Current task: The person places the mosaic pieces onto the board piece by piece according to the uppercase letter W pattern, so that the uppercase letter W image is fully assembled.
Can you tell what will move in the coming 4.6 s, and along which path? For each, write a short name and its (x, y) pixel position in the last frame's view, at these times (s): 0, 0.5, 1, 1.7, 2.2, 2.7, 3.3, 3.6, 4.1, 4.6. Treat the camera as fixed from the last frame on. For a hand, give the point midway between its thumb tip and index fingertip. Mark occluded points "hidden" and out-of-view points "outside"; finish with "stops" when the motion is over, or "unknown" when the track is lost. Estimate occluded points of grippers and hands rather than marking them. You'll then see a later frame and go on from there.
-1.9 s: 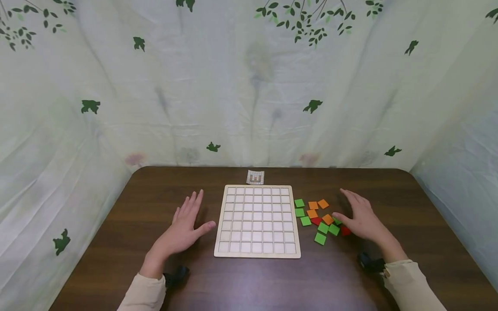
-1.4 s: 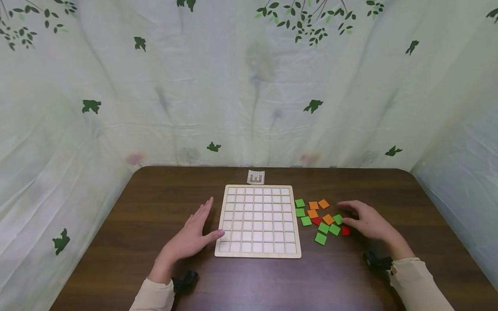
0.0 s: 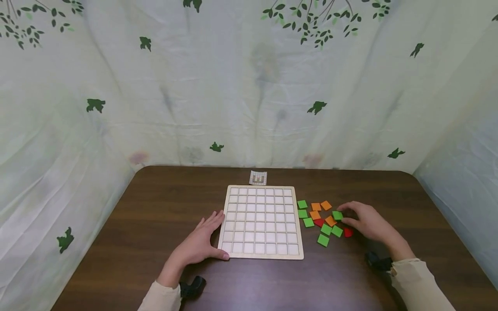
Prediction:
green square tile: (338, 215) (322, 209) (303, 205) (289, 206) (284, 208) (280, 208) stops
right hand: (332, 216) (316, 210) (299, 207) (283, 207) (278, 208) stops

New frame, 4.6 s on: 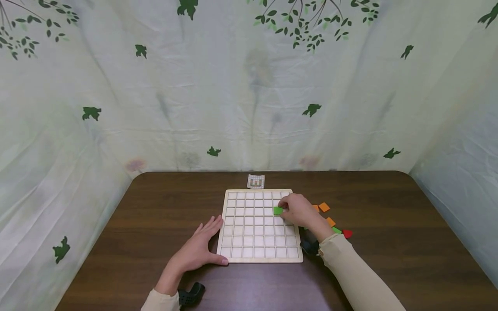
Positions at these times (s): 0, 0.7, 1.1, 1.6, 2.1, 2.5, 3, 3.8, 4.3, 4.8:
orange square tile: (324, 206) (324, 206) (324, 206) (324, 206) (324, 206) (324, 207) (324, 207) (315, 205) (305, 207) (295, 211)
right hand: (272, 211) (287, 203) (302, 200) (314, 199) (316, 204) (317, 207) (317, 207) (308, 205) (298, 207) (289, 210)

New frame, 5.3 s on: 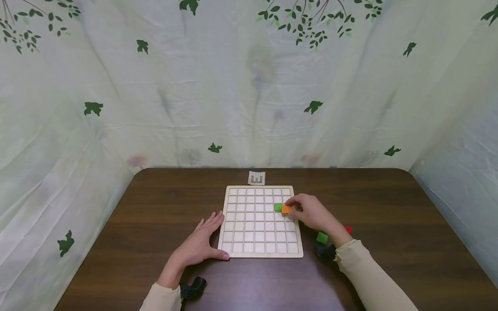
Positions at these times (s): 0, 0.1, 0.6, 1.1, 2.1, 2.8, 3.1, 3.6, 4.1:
right hand: (279, 210) (278, 210) (275, 213) (274, 216) (276, 214) (293, 203) stops

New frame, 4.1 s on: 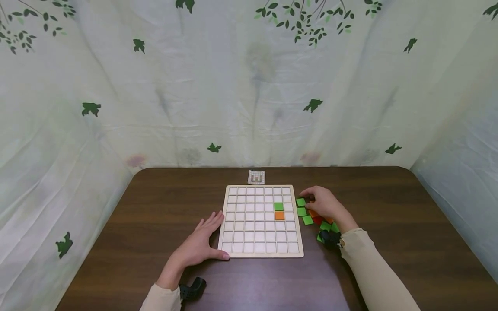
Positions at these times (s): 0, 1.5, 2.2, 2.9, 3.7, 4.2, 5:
green square tile: (301, 202) (300, 201) (297, 203) (290, 211) (285, 220) (281, 224) (280, 225)
right hand: (295, 201) (294, 200) (291, 204) (284, 212) (279, 220) (276, 224) (275, 225)

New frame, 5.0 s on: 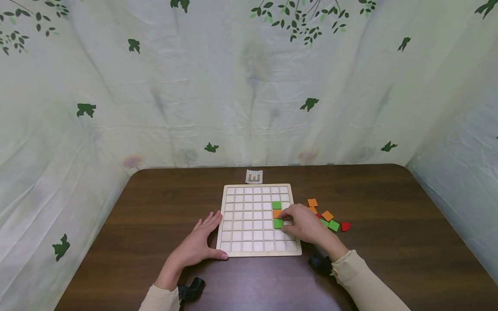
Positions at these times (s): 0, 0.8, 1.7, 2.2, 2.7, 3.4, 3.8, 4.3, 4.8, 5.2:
red quarter-circle tile: (345, 226) (345, 226) (345, 226) (345, 226) (345, 226) (346, 226) (343, 224) (334, 224) (325, 228) (315, 230)
right hand: (273, 224) (277, 221) (320, 219) (330, 223) (336, 226) (336, 228) (333, 226) (325, 226) (315, 230) (304, 232)

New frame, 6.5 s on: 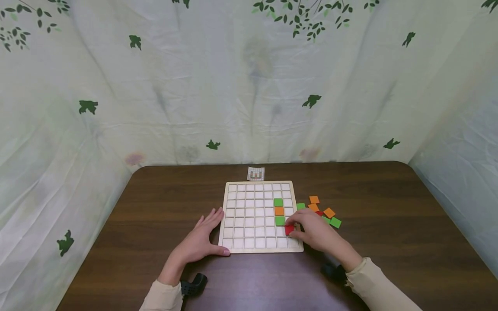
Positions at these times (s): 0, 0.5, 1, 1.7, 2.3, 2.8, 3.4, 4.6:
right hand: (280, 231) (275, 232) (274, 232) (275, 231) (273, 230) (281, 224) (304, 216) (302, 216)

